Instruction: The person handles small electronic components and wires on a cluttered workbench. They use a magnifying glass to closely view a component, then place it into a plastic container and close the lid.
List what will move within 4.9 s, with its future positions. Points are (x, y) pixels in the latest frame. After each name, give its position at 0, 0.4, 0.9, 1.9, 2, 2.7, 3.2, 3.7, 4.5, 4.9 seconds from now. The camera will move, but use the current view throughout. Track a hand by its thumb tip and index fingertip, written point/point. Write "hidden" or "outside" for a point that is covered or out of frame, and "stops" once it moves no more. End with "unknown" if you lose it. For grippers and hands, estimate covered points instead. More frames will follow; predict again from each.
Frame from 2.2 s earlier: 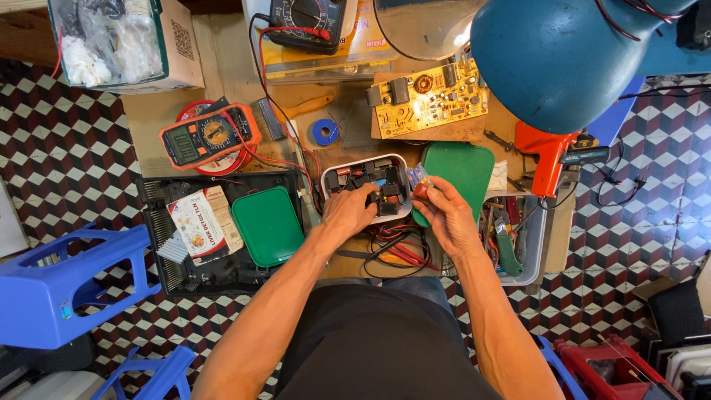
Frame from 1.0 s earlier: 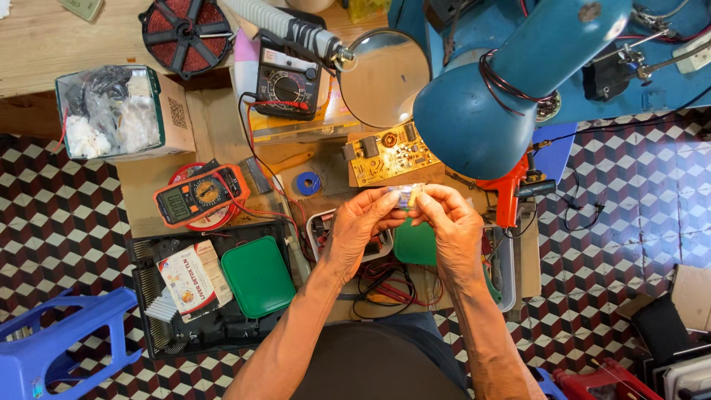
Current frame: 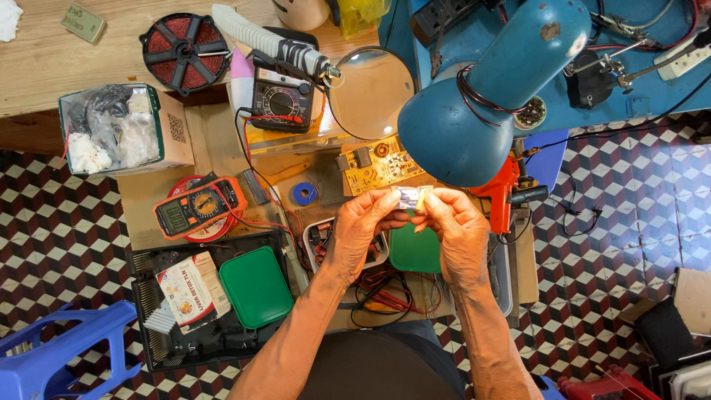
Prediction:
small clear bag of components: (411, 199) (413, 201) (382, 229) (302, 279) (302, 279) (302, 279) (302, 279) hidden hidden hidden
dark green plastic lid: (257, 288) (257, 288) (257, 288) (242, 295) (248, 292) (243, 312) (266, 274) (331, 258) (342, 255) (339, 258)
left hand: (390, 196)/(404, 195) (392, 197)/(409, 197) (369, 227)/(370, 220) (252, 317)/(226, 316) (246, 316)/(235, 314) (230, 337)/(231, 332) (279, 289)/(271, 282) (342, 279)/(323, 227) (350, 284)/(350, 219) (355, 282)/(347, 222)
right hand: (432, 199)/(426, 194) (433, 197)/(426, 198) (402, 233)/(393, 230) (318, 325)/(320, 320) (321, 326)/(325, 322) (320, 261)/(310, 248) (337, 290)/(337, 269) (385, 265)/(382, 265) (385, 257)/(389, 252) (370, 256)/(380, 229)

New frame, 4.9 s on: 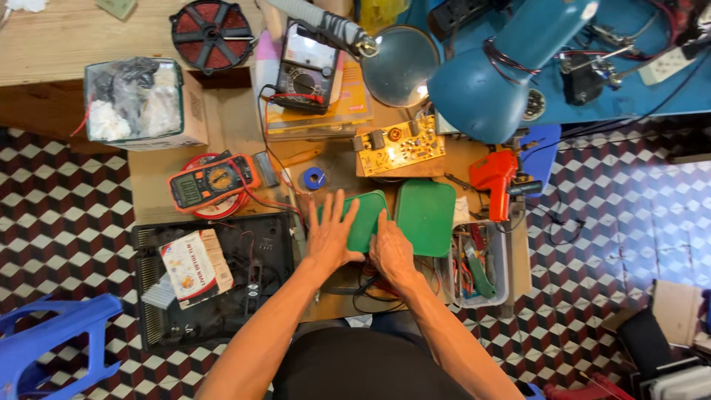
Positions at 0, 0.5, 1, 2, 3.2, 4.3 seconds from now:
dark green plastic lid: (351, 222) (379, 217) stops
lighter green plastic lid: (424, 218) (424, 218) (423, 205) (368, 205) (347, 221) (347, 221)
stack of paper cards: hidden hidden hidden (418, 206) (469, 217) (483, 229)
left hand: (361, 261)/(356, 201) (394, 238)/(392, 180) (443, 253)/(439, 202) (361, 228)/(353, 218) (413, 249)/(406, 244) (379, 214)/(376, 226)
right hand: (376, 236)/(386, 211) (455, 240)/(450, 243) (444, 229)/(451, 231) (439, 231)/(441, 234) (477, 233)/(476, 222) (492, 242)/(491, 224)

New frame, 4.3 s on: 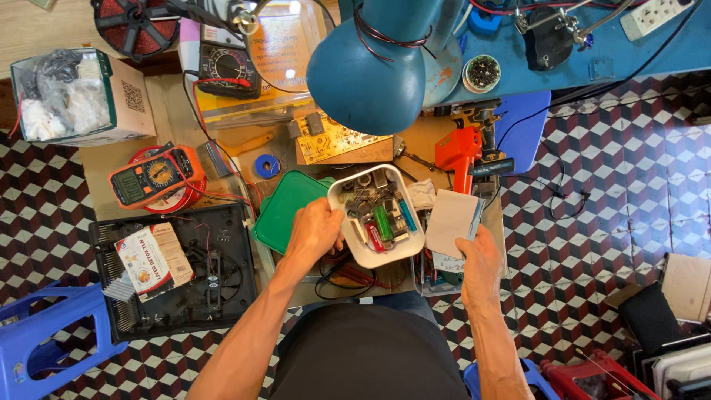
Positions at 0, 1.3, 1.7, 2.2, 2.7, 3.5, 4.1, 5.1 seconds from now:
white tub of metal parts and batteries: (377, 216) (285, 218) (286, 226) stops
stack of paper cards: (453, 226) (385, 225) (384, 249) (378, 243) stops
green battery: (382, 222) (382, 222) (382, 222) (382, 222) (382, 222) (305, 221) (298, 242) (257, 240)
red battery: (373, 236) (373, 236) (373, 236) (373, 236) (373, 236) (308, 233) hidden (271, 228)
left hand: (336, 211)/(335, 223) (238, 212)/(241, 207) (262, 242)/(258, 232) (285, 250)/(282, 229) (270, 235)/(264, 221) (310, 241)/(299, 221) (298, 251)/(292, 237) (262, 242)/(267, 226)
right hand: (459, 241)/(461, 220) (389, 232)/(395, 224) (384, 257)/(387, 252) (377, 251)/(379, 243) stops

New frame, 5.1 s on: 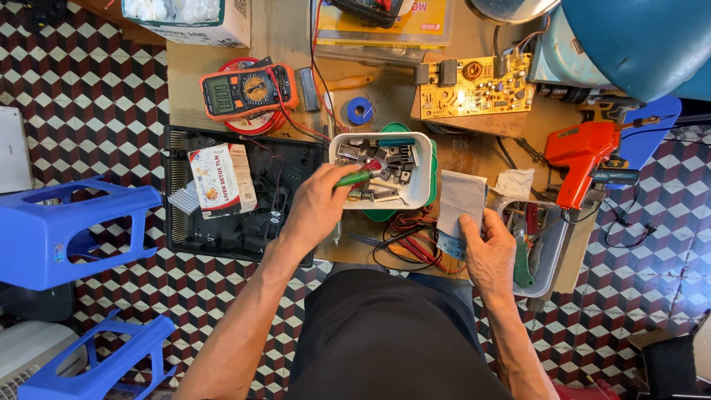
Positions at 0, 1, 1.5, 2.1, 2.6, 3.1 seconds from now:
green battery: (353, 178) (394, 195) stops
red battery: (372, 168) (384, 188) stops
left hand: (347, 182)/(354, 166) (363, 196)/(339, 165) (363, 184)/(334, 154) (371, 192)/(356, 159) (391, 197)/(364, 158) (375, 199)/(357, 176)

